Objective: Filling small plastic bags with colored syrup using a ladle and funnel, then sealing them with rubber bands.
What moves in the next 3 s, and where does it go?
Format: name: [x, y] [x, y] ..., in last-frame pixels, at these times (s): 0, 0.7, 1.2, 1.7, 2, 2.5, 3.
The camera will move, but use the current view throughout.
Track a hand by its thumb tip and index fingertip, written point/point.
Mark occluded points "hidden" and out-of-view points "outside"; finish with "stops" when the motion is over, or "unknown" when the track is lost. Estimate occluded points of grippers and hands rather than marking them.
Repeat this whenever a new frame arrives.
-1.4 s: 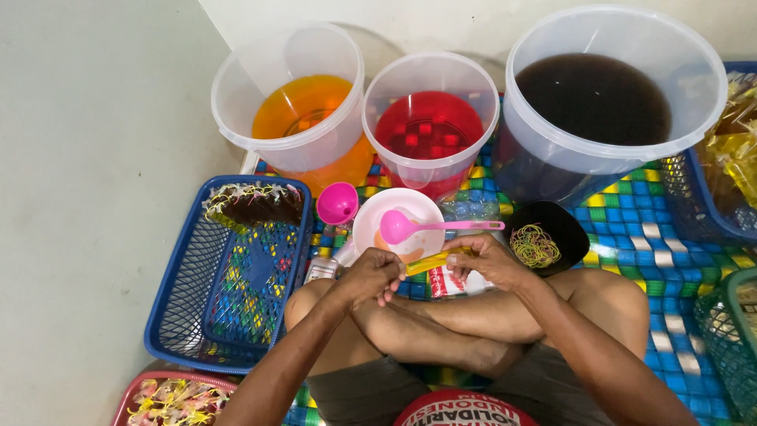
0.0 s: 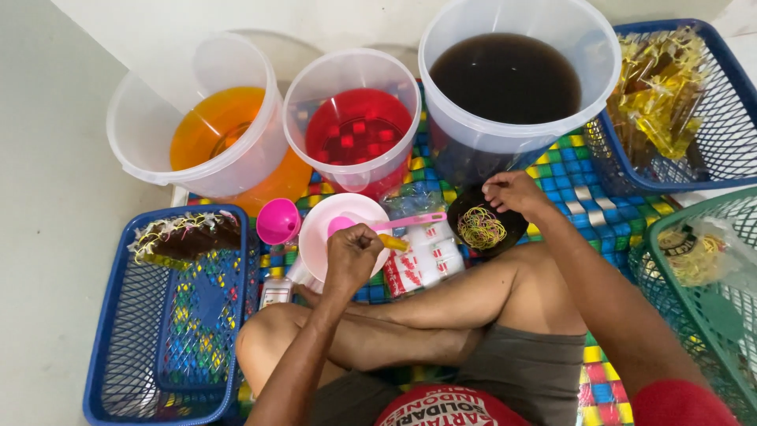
yellow rubber band: hidden hidden hidden [483, 203] [492, 200] [499, 201] [509, 203]
left hand: [376, 246]/[381, 247] [467, 220]/[469, 222] [472, 227]/[475, 228] [484, 217]/[483, 220] [489, 207]/[491, 211] [480, 211]/[482, 212] [492, 207]/[492, 211]
right hand: [485, 189]/[486, 185] [490, 208]/[490, 203] [487, 204]/[489, 208] [493, 202]/[490, 198] [493, 205]/[488, 203] [520, 202]/[518, 203] [520, 201]/[517, 202]

